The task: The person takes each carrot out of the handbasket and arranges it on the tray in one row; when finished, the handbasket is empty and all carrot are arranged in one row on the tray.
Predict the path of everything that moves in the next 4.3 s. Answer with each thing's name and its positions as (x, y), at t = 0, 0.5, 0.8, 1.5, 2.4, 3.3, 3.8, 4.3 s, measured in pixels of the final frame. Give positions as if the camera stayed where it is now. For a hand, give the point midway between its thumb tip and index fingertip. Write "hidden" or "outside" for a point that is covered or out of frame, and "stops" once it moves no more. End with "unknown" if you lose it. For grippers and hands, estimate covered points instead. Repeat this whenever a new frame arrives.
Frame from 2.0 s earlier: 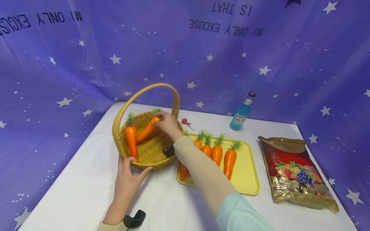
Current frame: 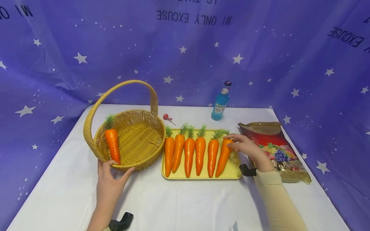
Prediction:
right hand: (225, 141) (220, 142) (222, 136) (203, 132) (132, 122) (114, 132) (112, 137) (111, 137)

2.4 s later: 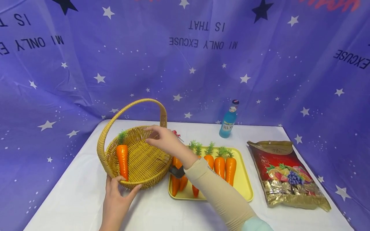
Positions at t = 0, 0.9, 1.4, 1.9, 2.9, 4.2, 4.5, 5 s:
orange toy carrot: (123, 161) (123, 161) (123, 161) (124, 160) (133, 147) (243, 167) (243, 173) (242, 174)
right hand: (142, 136) (124, 145) (122, 150) (121, 150) (131, 134) (242, 152) (243, 157) (240, 160)

